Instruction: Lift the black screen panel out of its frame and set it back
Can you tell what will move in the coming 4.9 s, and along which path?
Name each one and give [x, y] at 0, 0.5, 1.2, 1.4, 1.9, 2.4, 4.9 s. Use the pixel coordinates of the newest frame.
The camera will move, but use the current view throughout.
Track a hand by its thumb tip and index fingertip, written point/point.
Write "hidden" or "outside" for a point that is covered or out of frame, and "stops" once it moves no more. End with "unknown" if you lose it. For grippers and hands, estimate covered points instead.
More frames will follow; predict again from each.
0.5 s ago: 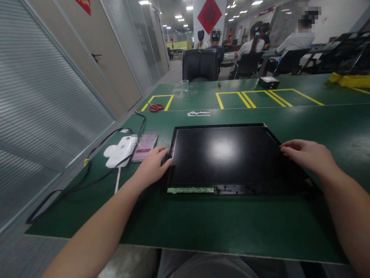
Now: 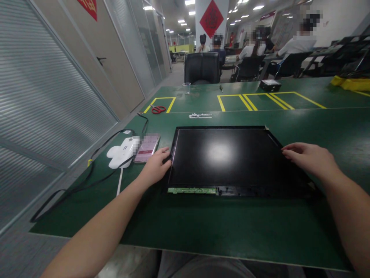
left hand: [172, 160]/[176, 157] [173, 156]/[174, 147] [179, 156]/[174, 145] [180, 161]/[177, 146] [180, 160]/[178, 143] [180, 160]/[178, 139] [180, 168]/[182, 152]

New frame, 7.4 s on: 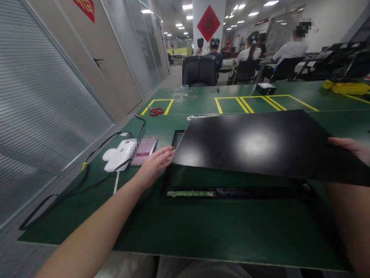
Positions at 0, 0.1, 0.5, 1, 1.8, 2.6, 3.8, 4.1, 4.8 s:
black screen panel: [258, 142] [252, 144] [226, 148] [216, 147] [220, 150] [223, 153] [224, 154] [224, 153] [225, 157]
left hand: [170, 152]/[174, 149] [170, 153]/[174, 151] [161, 150]/[165, 143] [159, 149]/[162, 139] [174, 156]/[171, 147] [178, 161]/[175, 151] [177, 163]/[174, 154] [177, 161]/[174, 152] [177, 167]/[175, 159]
right hand: [325, 144]/[330, 142] [317, 145]/[322, 142] [284, 151]/[281, 148] [280, 151]/[276, 145] [288, 149]/[291, 148] [284, 151]/[286, 152] [282, 155]/[283, 157] stops

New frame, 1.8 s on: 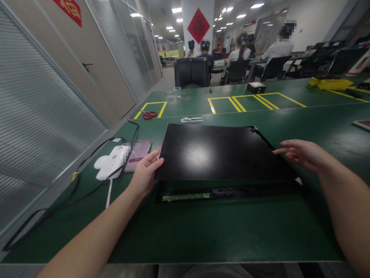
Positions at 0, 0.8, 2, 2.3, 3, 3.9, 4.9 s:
black screen panel: [214, 151] [218, 154] [219, 154] [218, 153] [220, 157] stops
left hand: [168, 160]/[165, 150] [172, 164]/[170, 154] [172, 167]/[169, 157] [172, 164]/[169, 156] [173, 170]/[170, 162] [171, 172]/[172, 161] [175, 191]/[178, 165]
right hand: [280, 146]/[283, 145] [277, 148]/[278, 149] [275, 151]/[276, 154] [275, 151]/[276, 154] [275, 151]/[275, 153] stops

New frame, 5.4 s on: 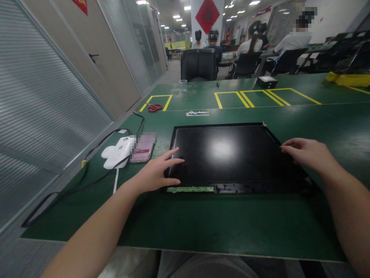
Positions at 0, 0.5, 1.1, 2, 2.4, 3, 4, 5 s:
left hand: [179, 182]/[184, 163] [174, 160]/[173, 149] [170, 155]/[174, 150] [171, 154]/[171, 144] [172, 154]/[171, 144] [174, 156]/[172, 144] [176, 160]/[171, 146] [176, 156]/[169, 143]

